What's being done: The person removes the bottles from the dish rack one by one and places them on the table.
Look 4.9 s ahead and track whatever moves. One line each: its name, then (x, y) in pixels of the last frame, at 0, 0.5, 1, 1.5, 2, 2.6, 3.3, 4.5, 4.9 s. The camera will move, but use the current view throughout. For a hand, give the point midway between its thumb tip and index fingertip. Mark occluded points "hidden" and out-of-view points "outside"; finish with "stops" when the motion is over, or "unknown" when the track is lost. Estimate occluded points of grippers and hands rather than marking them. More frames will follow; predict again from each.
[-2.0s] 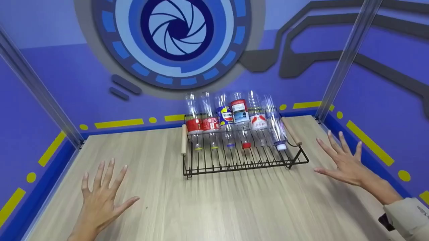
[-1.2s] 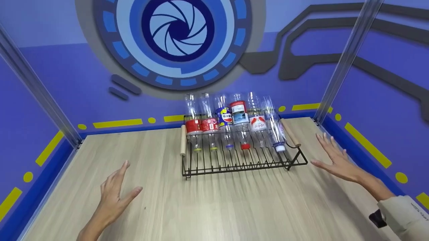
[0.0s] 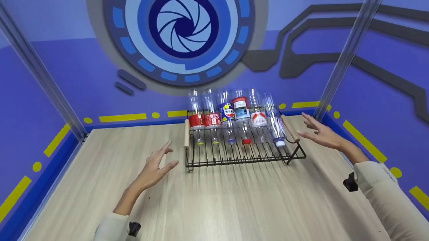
clear unlabeled bottle with white cap: (274, 120) (274, 120) (274, 120) (274, 120) (274, 120) (274, 119) (273, 116) (276, 100) (263, 109)
left hand: (176, 155) (189, 149) (190, 149) (190, 148) (189, 148) (189, 149) (189, 148) (189, 149) (190, 145)
right hand: (302, 126) (293, 120) (282, 118) (278, 119) (276, 120) (275, 125) (276, 120) (280, 106) (269, 114)

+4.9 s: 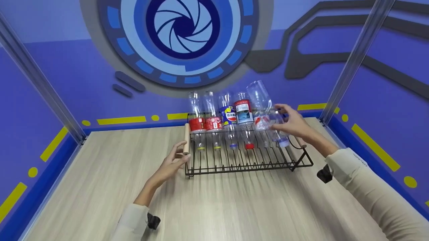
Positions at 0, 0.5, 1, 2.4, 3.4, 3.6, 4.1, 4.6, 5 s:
clear unlabeled bottle with white cap: (267, 113) (251, 134) (245, 149) (230, 169) (231, 175) (230, 174) (217, 163) (188, 139) (178, 132)
left hand: (190, 150) (190, 149) (192, 153) (213, 171) (216, 180) (215, 180) (202, 170) (178, 152) (173, 149)
right hand: (274, 119) (259, 139) (255, 152) (242, 171) (241, 176) (241, 175) (262, 153) (301, 133) (308, 136)

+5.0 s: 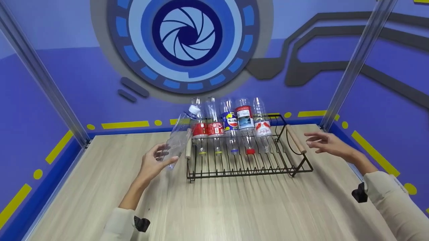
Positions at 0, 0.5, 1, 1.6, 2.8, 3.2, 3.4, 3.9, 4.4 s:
clear unlabeled bottle with white cap: (180, 136) (170, 136) (175, 135) stops
left hand: (175, 153) (176, 153) (180, 150) (182, 152) (184, 154) (196, 160) stops
right hand: (308, 141) (301, 146) (302, 146) (302, 146) (302, 146) (301, 137) (292, 129) (274, 125) (269, 126)

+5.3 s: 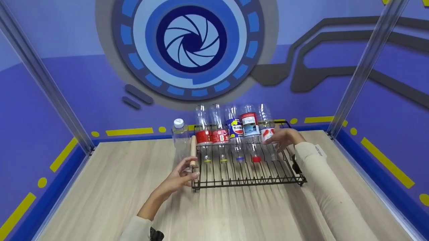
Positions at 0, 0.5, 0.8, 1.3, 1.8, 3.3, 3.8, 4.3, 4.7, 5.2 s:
capless bottle with red and white label: (268, 132) (275, 118) (274, 116) (259, 131) (254, 145) (242, 189) (241, 190) (242, 192) (235, 182) (218, 168)
left hand: (200, 168) (200, 168) (199, 169) (200, 169) (200, 168) (221, 184) (230, 195) (231, 196) (224, 189) (206, 179)
right hand: (272, 137) (276, 126) (276, 121) (266, 138) (264, 151) (254, 188) (253, 189) (255, 190) (266, 166) (293, 147)

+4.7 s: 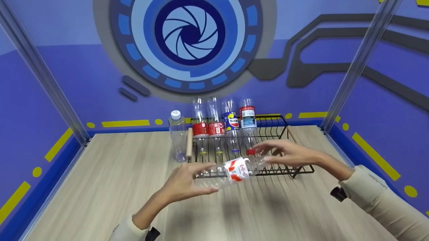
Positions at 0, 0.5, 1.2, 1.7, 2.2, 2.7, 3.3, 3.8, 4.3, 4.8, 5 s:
capless bottle with red and white label: (231, 171) (215, 159) (166, 129) (153, 131) (153, 132) (153, 138) (160, 141) stops
left hand: (220, 179) (203, 169) (164, 145) (156, 145) (157, 145) (160, 148) (163, 150) (161, 154) (168, 171) (195, 160) (196, 163)
right hand: (261, 157) (287, 140) (300, 142) stops

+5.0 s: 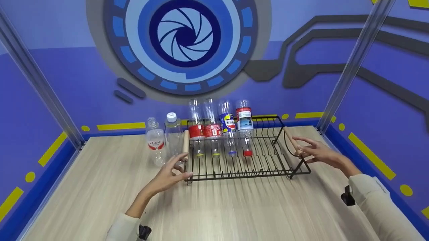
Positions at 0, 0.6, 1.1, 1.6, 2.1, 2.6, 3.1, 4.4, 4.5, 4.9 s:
red-capped bottle with red and blue picture label: (245, 127) (245, 127) (245, 127) (245, 127) (245, 127) (245, 127) (245, 127) (248, 123) (246, 125) (237, 137)
right hand: (298, 144) (297, 143) (293, 127) (275, 124) (258, 129) (252, 130) (251, 133) (256, 131) (255, 133) (250, 140)

